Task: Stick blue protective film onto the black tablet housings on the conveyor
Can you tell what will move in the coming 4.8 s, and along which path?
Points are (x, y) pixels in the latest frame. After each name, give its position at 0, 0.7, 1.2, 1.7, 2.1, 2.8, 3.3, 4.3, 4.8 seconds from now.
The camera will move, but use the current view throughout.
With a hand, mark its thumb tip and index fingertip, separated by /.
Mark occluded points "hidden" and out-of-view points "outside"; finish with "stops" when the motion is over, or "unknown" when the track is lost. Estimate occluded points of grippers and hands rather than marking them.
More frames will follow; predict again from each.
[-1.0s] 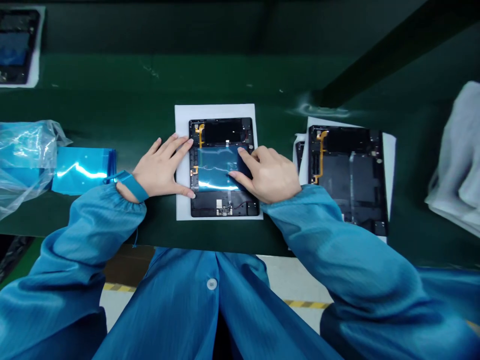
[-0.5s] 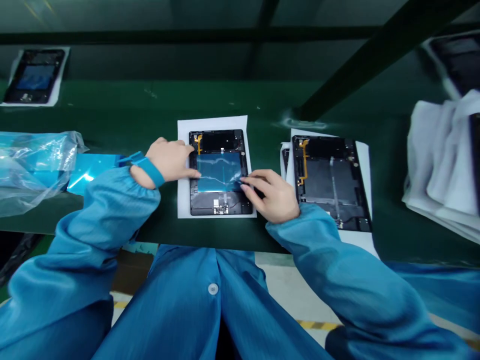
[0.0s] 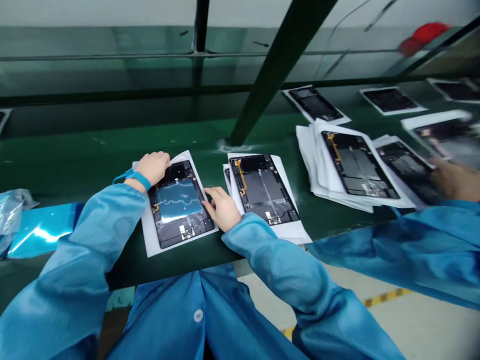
black tablet housing on white sheet: (179, 203) (156, 122) (147, 125) stops
black tablet housing on white sheet: (263, 188) (263, 188) (263, 188) (262, 190) (229, 194) (170, 219) stops
blue protective film: (179, 200) (158, 125) (146, 126) stops
blue protective film: hidden hidden hidden hidden hidden (61, 230) (62, 228) (33, 232) (95, 250)
left hand: (170, 163)/(168, 165) (138, 183)/(131, 169) (159, 195)/(159, 191) (245, 197)/(241, 201) (205, 201)/(202, 209) (85, 227)/(69, 231) (66, 230)/(65, 233) (35, 235)/(30, 227) (104, 271)/(104, 267)
right hand: (205, 201)/(201, 190) (181, 127)/(182, 138) (245, 154)/(247, 155) (283, 187)/(289, 192) (251, 190)/(252, 191) (190, 210)/(197, 208) (189, 217)/(193, 215) (188, 217)/(189, 210) (99, 284)/(102, 266)

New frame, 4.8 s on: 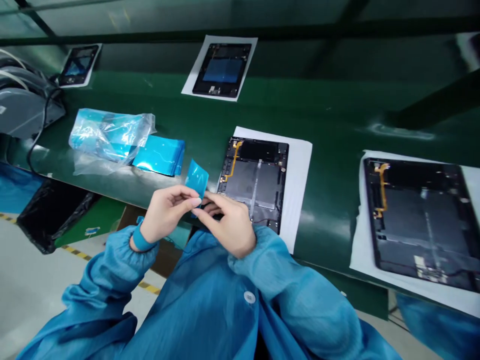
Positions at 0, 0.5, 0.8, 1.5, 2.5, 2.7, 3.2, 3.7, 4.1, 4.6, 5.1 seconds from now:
black tablet housing on white sheet: (253, 183) (253, 183) (253, 183) (253, 183) (264, 183) stops
blue protective film: (197, 181) (125, 157) (136, 158) (231, 208) (268, 185) (269, 185) (270, 186) (269, 187) stops
pale blue backing sheet: hidden (178, 224) (152, 233) hidden hidden hidden hidden hidden hidden hidden hidden
left hand: (204, 201)/(199, 199) (97, 153)/(91, 144) (113, 167)/(106, 159) (213, 205)/(221, 196) (227, 208)/(218, 215) (226, 205)/(227, 197) stops
right hand: (194, 209)/(195, 197) (197, 236)/(195, 234) (158, 236)/(159, 236) (249, 217)/(234, 201) (282, 180)/(290, 184) stops

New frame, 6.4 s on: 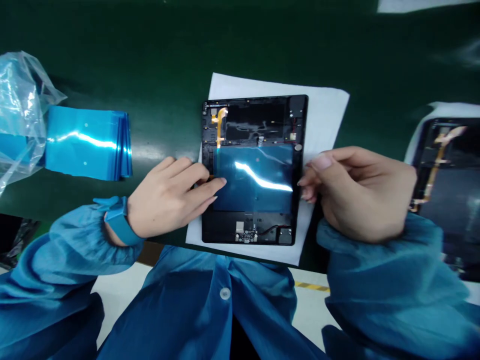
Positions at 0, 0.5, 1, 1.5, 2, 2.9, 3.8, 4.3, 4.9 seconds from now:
black tablet housing on white sheet: (253, 170) (257, 175) (261, 184) (258, 186) (268, 190) (292, 209) hidden outside outside
blue protective film: (253, 179) (271, 183) (243, 190) (251, 191) (267, 196) (286, 201) outside outside outside
left hand: (209, 195)/(219, 181) (248, 181)/(280, 179) (212, 212)/(216, 134) (212, 212)/(215, 131) (210, 213)/(213, 129) (242, 92)/(238, 96) (133, 139)/(126, 117) (111, 153)/(98, 159) (105, 150)/(98, 154)
right hand: (311, 157)/(308, 166) (313, 155)/(302, 168) (221, 183)/(221, 147) (236, 192)/(247, 149) (263, 188)/(270, 150) (293, 196)/(308, 167) outside unknown

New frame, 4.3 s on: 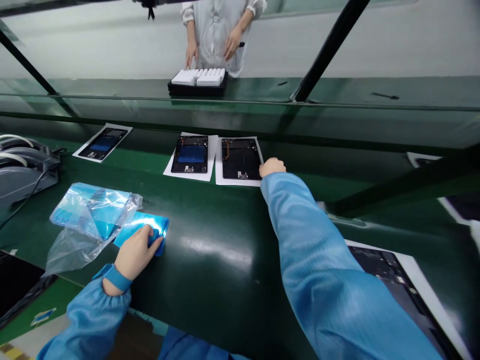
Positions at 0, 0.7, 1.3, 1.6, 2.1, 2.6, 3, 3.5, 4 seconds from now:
black tablet housing on white sheet: (255, 188) (237, 171) (249, 246) stops
blue protective film: (144, 230) (147, 232) (158, 239) (203, 263) (151, 212) (146, 245) (204, 296) (217, 310) (234, 295)
pale blue backing sheet: hidden hidden hidden hidden (202, 294) (133, 330) hidden hidden hidden
left hand: (160, 236)/(152, 239) (160, 235)/(153, 236) (152, 256)/(145, 259) (208, 290)/(199, 289) (124, 227)/(117, 227) (125, 266)/(119, 270) (205, 333)/(206, 346) (204, 293)/(212, 285) (217, 278)/(219, 280)

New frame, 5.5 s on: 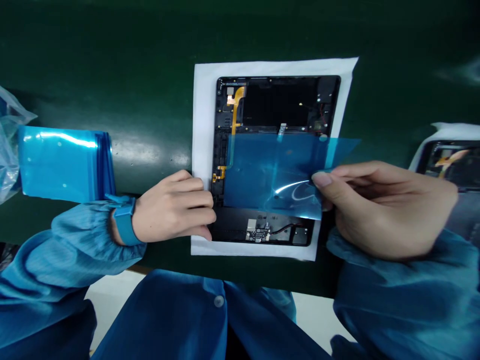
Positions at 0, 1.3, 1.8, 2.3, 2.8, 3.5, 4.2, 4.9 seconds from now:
black tablet housing on white sheet: (273, 160) (269, 164) (269, 164) (268, 165) (278, 158) (277, 162) (278, 163) (284, 163)
blue protective film: (281, 175) (276, 172) (274, 171) (274, 171) (315, 174) (289, 176) (286, 178) (294, 173)
left hand: (218, 236)/(209, 217) (217, 236)/(207, 218) (217, 237)/(209, 217) (215, 239)/(209, 218) (256, 171)/(279, 165) (227, 203)/(230, 110) unknown
right hand: (308, 176)/(319, 173) (306, 173)/(312, 173) (305, 174)/(312, 174) (305, 177)/(312, 169) (343, 162)/(333, 162) (250, 178)/(250, 136) (260, 187)/(268, 136) (295, 206)/(304, 150)

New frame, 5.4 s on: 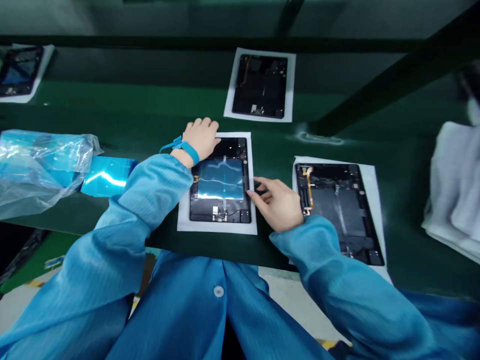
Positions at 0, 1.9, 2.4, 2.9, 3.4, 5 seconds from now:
black tablet housing on white sheet: (220, 180) (152, 78) stops
black tablet housing on white sheet: (260, 86) (232, 80) (174, 163) (216, 181) stops
blue protective film: (221, 179) (153, 79) stops
blue protective film: hidden (113, 177) (111, 177) (100, 174) (175, 198) (59, 149)
left hand: (217, 139)/(216, 128) (126, 183)/(120, 186) (121, 181)/(119, 183) (99, 181)/(95, 184) (167, 212)/(163, 217) (32, 173)/(24, 160)
right hand: (250, 190)/(252, 181) (258, 77)/(253, 73) (215, 162)/(221, 169) (243, 192)/(253, 190) (155, 234)/(174, 216) (123, 250)/(128, 241)

